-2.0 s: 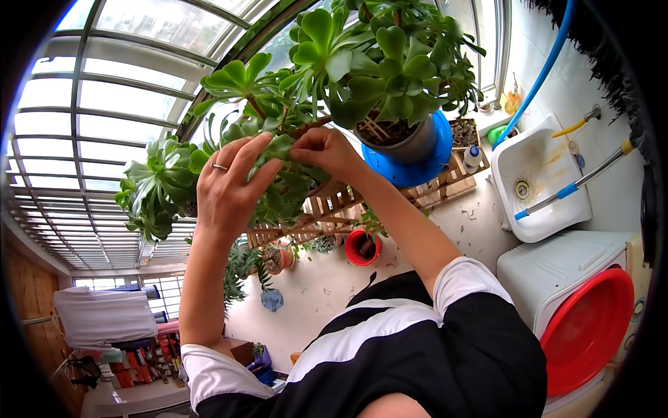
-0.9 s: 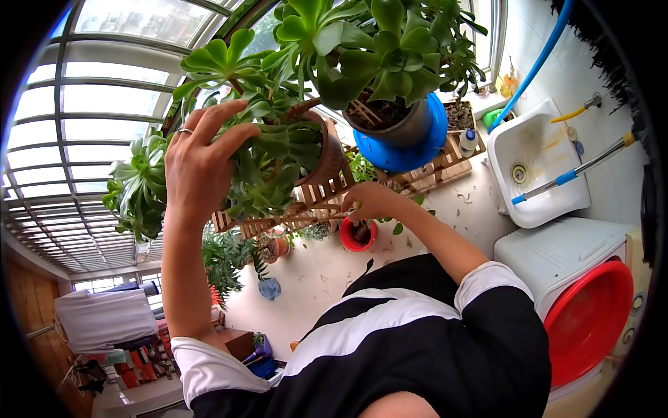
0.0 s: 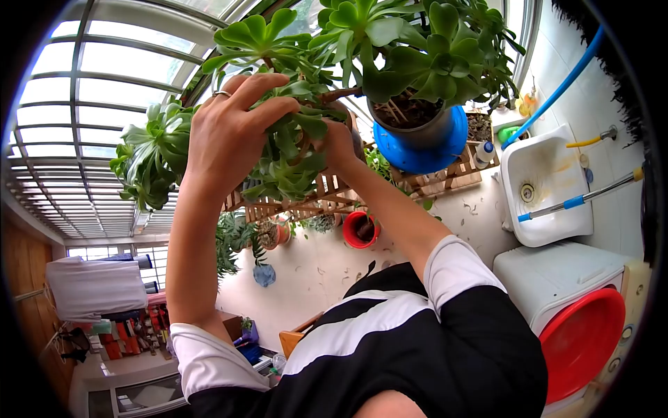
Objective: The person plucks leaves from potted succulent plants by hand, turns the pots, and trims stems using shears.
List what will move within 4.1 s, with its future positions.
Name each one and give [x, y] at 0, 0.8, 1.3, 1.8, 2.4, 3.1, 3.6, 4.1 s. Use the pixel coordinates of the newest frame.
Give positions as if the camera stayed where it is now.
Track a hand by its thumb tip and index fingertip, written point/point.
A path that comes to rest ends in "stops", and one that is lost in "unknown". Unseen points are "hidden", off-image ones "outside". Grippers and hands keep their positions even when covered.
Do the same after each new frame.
green succulent in terracotta pot: [290, 123] [302, 119] [313, 117] [311, 115] [311, 116] stops
right hand: [307, 134]/[306, 127] [328, 161]/[322, 149] [296, 156]/[296, 141] [321, 128]/[323, 121] [331, 104]/[334, 109] [323, 115]/[327, 113] [312, 110]/[316, 115] [324, 103]/[321, 105]

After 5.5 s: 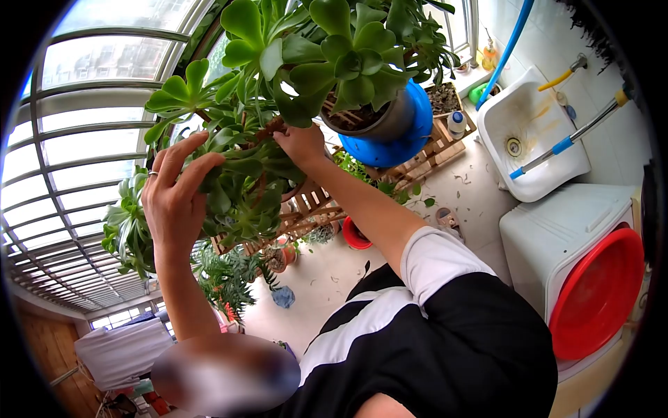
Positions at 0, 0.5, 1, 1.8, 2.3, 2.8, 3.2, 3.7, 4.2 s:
green succulent in terracotta pot: [244, 163] [242, 165] [242, 165] [247, 164] [244, 168] [245, 171] [245, 169] [252, 176] [203, 225]
thin dried leaf: hidden hidden hidden [288, 147] hidden hidden hidden [340, 220] hidden
left hand: [190, 184]/[214, 158] [189, 184]/[212, 157] [187, 185]/[210, 157] [190, 180]/[210, 157] [195, 184]/[216, 160] [196, 187]/[218, 160] [195, 186]/[216, 160] [207, 193]/[229, 167] [211, 257]/[193, 246]
right hand: [273, 134]/[284, 130] [272, 137]/[284, 131] [271, 138]/[283, 132] [298, 156]/[295, 148] [270, 149]/[278, 142] [279, 146]/[272, 143] [290, 147]/[284, 142] [349, 215]/[344, 214] [359, 241]/[356, 237]

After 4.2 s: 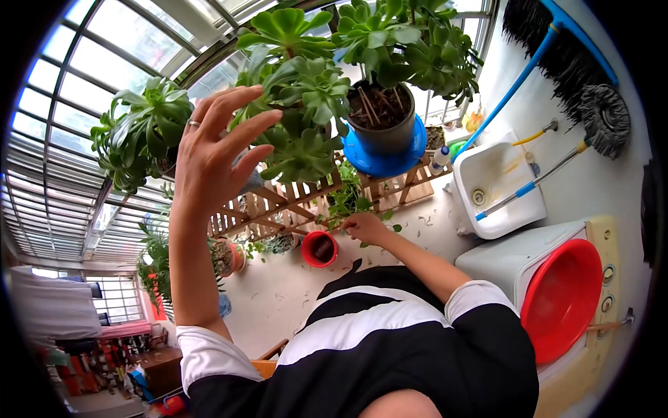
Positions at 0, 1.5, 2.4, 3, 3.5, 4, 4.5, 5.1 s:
green succulent in terracotta pot: [294, 104] [253, 131] [283, 104] [291, 88] [270, 100] [303, 85] [307, 70] [309, 58]
left hand: [264, 149]/[276, 115] [299, 197]/[284, 169] [283, 145]/[269, 126] [277, 124]/[269, 107] [344, 147]/[344, 140] [340, 96]/[336, 89] [331, 89]/[324, 80] [331, 80]/[322, 69]
right hand: [348, 230]/[344, 227] [252, 151]/[235, 144] [268, 86]/[244, 87] [279, 52]/[258, 51] [282, 64]/[263, 65] [283, 59]/[272, 66] [293, 47]/[276, 48] [378, 114]/[377, 106]

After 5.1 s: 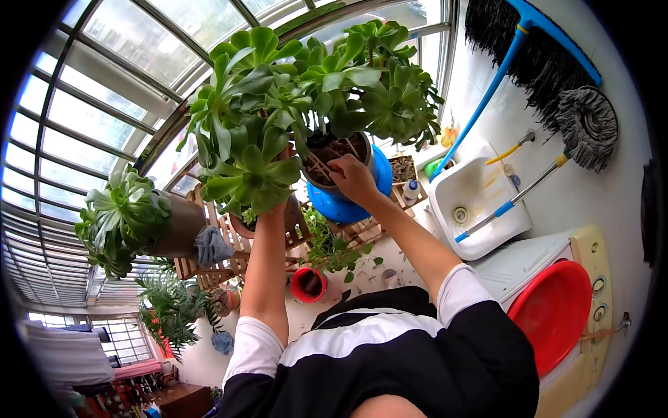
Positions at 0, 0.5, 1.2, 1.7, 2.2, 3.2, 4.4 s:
green succulent in terracotta pot: [248, 136] [249, 136] [248, 139] [246, 134] [247, 129] [247, 121] [243, 128]
bunch of dried brown leaves: [324, 167] [316, 165] [314, 157] [314, 154] [309, 151] hidden hidden
left hand: [278, 148]/[269, 135] [247, 154]/[263, 132] [280, 149]/[274, 130] [290, 149]/[283, 125] [270, 142]/[267, 124] [282, 135]/[272, 120] [280, 135]/[274, 123]
right hand: [331, 173]/[329, 164] [312, 166]/[314, 161] [309, 154]/[311, 150] [311, 152]/[314, 149] [306, 149]/[309, 147] [303, 151]/[309, 152] [305, 155]/[307, 158]

